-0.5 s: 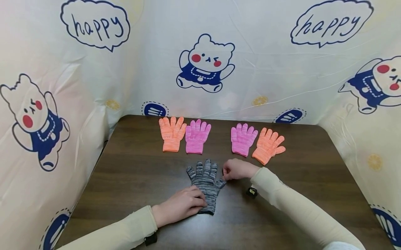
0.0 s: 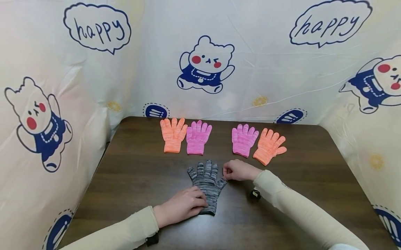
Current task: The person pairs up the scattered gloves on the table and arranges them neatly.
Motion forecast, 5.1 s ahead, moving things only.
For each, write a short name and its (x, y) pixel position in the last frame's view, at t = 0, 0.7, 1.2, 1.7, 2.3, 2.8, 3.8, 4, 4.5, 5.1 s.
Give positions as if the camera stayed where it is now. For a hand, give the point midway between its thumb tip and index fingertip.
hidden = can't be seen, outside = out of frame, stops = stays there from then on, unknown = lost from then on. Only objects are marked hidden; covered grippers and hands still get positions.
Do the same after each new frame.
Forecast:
gray striped knit gloves: (207, 187) (207, 187) (205, 188) (193, 190) (176, 189) (162, 187) stops
left hand: (200, 209) (208, 201) (206, 200) (195, 201) (176, 201) (162, 198) stops
right hand: (218, 179) (220, 171) (224, 171) (224, 171) (225, 171) (225, 171) (200, 158) (192, 152) (181, 141) (169, 136)

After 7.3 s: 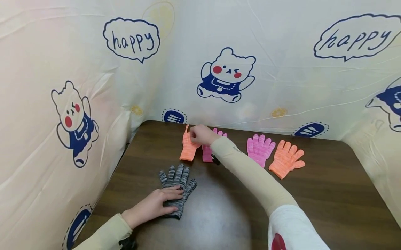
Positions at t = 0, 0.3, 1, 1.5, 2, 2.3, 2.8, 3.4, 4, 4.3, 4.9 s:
orange knit glove: (190, 144) (194, 149) (207, 162) (219, 174) (227, 191) (229, 197) (230, 198) stops
left hand: (175, 204) (175, 204) (176, 204) (176, 203) (176, 203) (176, 203) (176, 203) (176, 203) (177, 202) (177, 202) (192, 207)
right hand: (186, 140) (190, 143) (203, 157) (215, 170) (223, 186) (226, 193) (226, 198) (226, 199) (224, 196) (228, 195) (228, 195)

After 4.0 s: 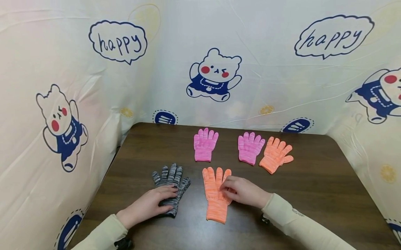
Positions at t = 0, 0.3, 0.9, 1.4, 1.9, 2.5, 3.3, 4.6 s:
left hand: (170, 202) (170, 202) (185, 206) (202, 208) (212, 209) (211, 213) stops
right hand: (216, 194) (220, 192) (220, 192) (221, 192) (221, 192) (221, 192) (236, 181) (266, 156)

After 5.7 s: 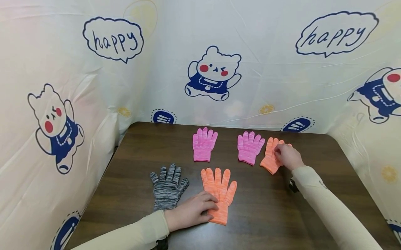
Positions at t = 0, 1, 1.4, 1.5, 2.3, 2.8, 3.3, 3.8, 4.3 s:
orange knit glove: (273, 156) (275, 169) (273, 178) (271, 181) (263, 201) (258, 202) stops
right hand: (269, 153) (274, 161) (271, 169) (270, 171) (256, 192) (250, 196) (249, 198) stops

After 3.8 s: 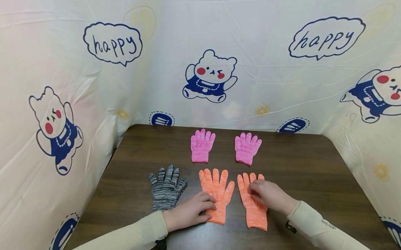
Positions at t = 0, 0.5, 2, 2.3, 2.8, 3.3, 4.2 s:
left hand: (208, 214) (208, 214) (232, 219) (242, 223) (247, 227) stops
right hand: (245, 198) (244, 197) (253, 178) (250, 177) stops

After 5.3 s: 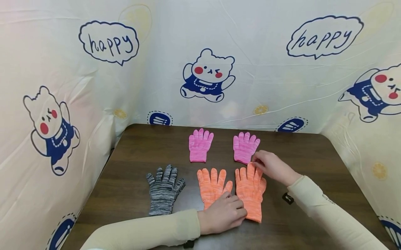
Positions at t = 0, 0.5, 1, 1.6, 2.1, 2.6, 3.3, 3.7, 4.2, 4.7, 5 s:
orange knit glove: (250, 192) (244, 189) (237, 189) (226, 189) (218, 189) (212, 192) (212, 193) (213, 193) (213, 193) (215, 192) (217, 192)
left hand: (239, 219) (232, 216) (223, 215) (216, 217) (209, 217) (203, 218) (207, 220) (208, 220) (208, 221) (213, 218) (212, 217)
right hand: (247, 165) (242, 162) (236, 162) (223, 162) (214, 162) (208, 163) (213, 166) (219, 178) (218, 181) (223, 180) (225, 180)

